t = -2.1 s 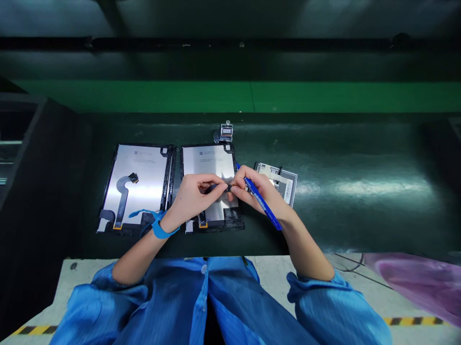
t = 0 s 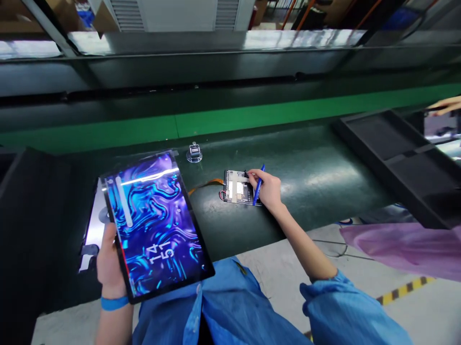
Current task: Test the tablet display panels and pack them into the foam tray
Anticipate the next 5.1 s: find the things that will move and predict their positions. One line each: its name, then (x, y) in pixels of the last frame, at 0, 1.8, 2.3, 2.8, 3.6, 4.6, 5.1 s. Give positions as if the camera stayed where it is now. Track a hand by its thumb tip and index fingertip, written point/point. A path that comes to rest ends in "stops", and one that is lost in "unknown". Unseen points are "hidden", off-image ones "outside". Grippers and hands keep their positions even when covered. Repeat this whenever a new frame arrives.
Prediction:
tablet display panel: hidden hidden (212, 239) (208, 245) (218, 245) (200, 226) (200, 221)
blue marker pen: (259, 186) (304, 266) (235, 214) (237, 197) (223, 177) (237, 170) (211, 328)
clear protective film: hidden (216, 247) (200, 242) (148, 211) (146, 203) (162, 204) (170, 287)
right hand: (251, 174)/(247, 175) (265, 262)/(260, 259) (204, 200)/(209, 207) (211, 197)/(215, 139) (204, 176)/(199, 147) (211, 158)/(211, 156) outside/(192, 332)

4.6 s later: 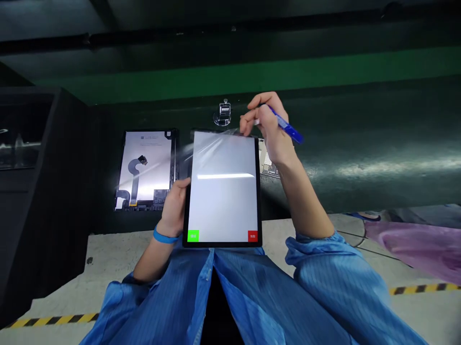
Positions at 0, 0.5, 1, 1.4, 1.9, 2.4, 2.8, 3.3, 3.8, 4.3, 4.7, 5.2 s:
tablet display panel: (224, 188) (225, 184) (224, 188) (221, 186) (210, 187) (211, 188) (203, 181) (224, 215) (218, 199) (221, 198) (220, 198) (216, 199)
blue marker pen: (285, 126) (237, 267) (235, 226) (234, 206) (299, 156) (289, 156) (290, 179) (265, 205) (296, 161) (276, 159) (274, 165) (293, 151)
test board with orange flex cable: (268, 159) (268, 159) (268, 159) (268, 159) (272, 157) (272, 157) (284, 151) (284, 151) (284, 151) (292, 149) (289, 150) (273, 157)
clear protective film: (191, 158) (198, 230) hidden hidden hidden hidden hidden hidden hidden hidden hidden hidden
left hand: (192, 182)/(187, 182) (190, 193)/(186, 195) (185, 196)/(184, 197) (190, 195)/(192, 195) (180, 193)/(184, 189) (178, 192)/(181, 190) (188, 191)/(182, 186) (185, 195)/(216, 184) (207, 175)/(223, 154) (243, 164)/(243, 168) (245, 167)/(237, 172) (224, 241)/(228, 204)
right hand: (256, 105)/(252, 108) (242, 318)/(217, 267) unknown

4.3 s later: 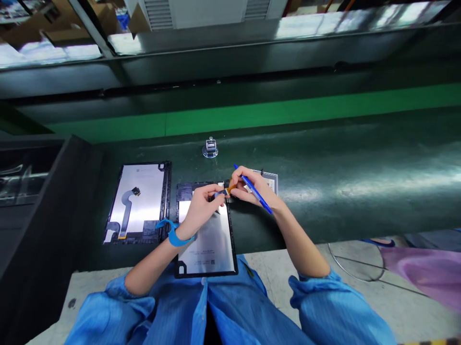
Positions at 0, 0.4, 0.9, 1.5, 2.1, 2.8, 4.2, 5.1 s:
tablet display panel: (206, 229) (206, 229) (206, 229) (37, 154) outside (11, 180) stops
tablet display panel: (139, 201) (139, 201) (139, 201) (139, 201) (139, 201) (162, 202) (181, 199) (182, 198)
blue marker pen: (254, 191) (253, 197) (268, 184) (279, 179) (279, 182) (263, 183) (236, 192) (235, 181)
test board with orange flex cable: (261, 185) (259, 185) (248, 191) (247, 197) (248, 196) (239, 193) (232, 192) (243, 187)
left hand: (225, 196)/(226, 199) (227, 198)/(221, 203) (214, 277)/(216, 235) outside (18, 189)/(18, 173) (142, 215)/(139, 199) (185, 204)/(185, 193) (184, 197)/(197, 197)
right hand: (230, 191)/(236, 185) (228, 195)/(237, 192) (241, 176)/(251, 176) (247, 169)/(262, 165) (245, 173)/(258, 170) (236, 177)/(246, 173) (218, 180)/(217, 182) (212, 176)/(222, 175)

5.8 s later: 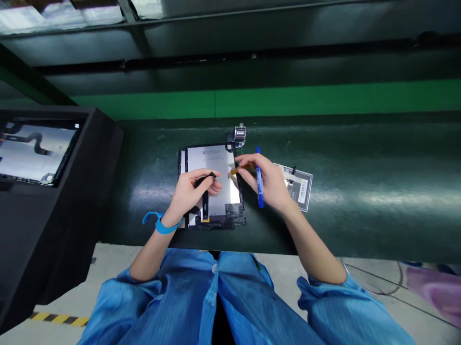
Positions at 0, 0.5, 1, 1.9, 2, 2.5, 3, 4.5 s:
blue marker pen: (259, 178) (277, 187) (260, 198) (245, 166) (249, 168) (251, 185) (252, 187) (254, 194)
test board with orange flex cable: (292, 188) (291, 186) (294, 186) (287, 188) (286, 186) (283, 179) stops
left hand: (216, 176)/(221, 178) (224, 185)/(226, 186) (237, 187)/(235, 197) (202, 158)/(214, 168) (203, 161)/(211, 172) (222, 176)/(220, 182) (224, 176)/(223, 183) (226, 180)/(227, 183)
right hand: (239, 170)/(242, 170) (233, 174)/(236, 187) (231, 175)/(234, 185) (241, 160)/(248, 160) (241, 161)/(249, 162) (234, 175)/(245, 174) (232, 179)/(245, 176) (232, 182)/(243, 181)

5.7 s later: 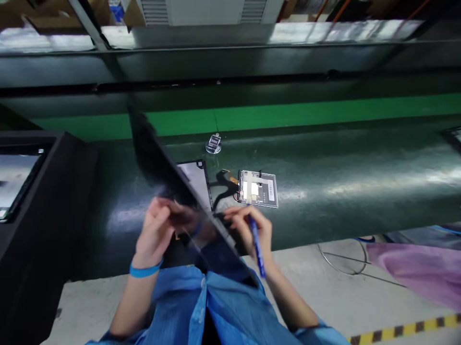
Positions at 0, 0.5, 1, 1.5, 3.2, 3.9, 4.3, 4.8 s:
tablet display panel: (191, 196) (184, 212) (196, 214) (195, 214) (189, 215) (190, 214) stops
blue marker pen: (257, 247) (272, 188) (282, 215) (264, 217) (274, 191) (272, 188) (272, 189) (270, 211)
right hand: (232, 211)/(239, 219) (265, 176)/(260, 176) (269, 183)/(259, 177) (251, 189)/(248, 179) (261, 179)/(257, 178) (265, 176)/(260, 175) (265, 176)/(261, 175) (252, 195)/(249, 192)

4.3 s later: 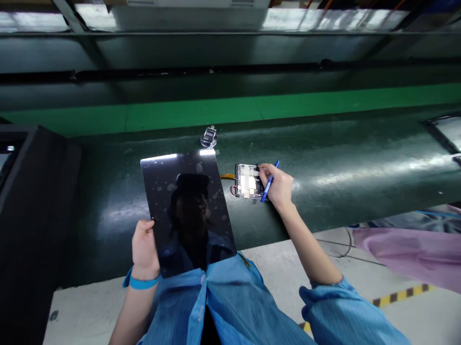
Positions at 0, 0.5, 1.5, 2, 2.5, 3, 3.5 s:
tablet display panel: (187, 212) (190, 211) (206, 219) (205, 219) (224, 226) (224, 238) hidden
blue marker pen: (270, 182) (270, 206) (308, 248) (351, 294) (287, 198) (250, 188) (231, 183)
clear protective film: hidden hidden hidden (227, 252) (217, 236) (170, 227) (156, 202)
left hand: (153, 219)/(160, 215) (156, 218)/(167, 212) (166, 230)/(173, 231) (163, 237)/(166, 239) (192, 234)/(200, 231) (173, 229)/(183, 223) unknown
right hand: (263, 170)/(258, 169) (251, 190)/(248, 187) unknown

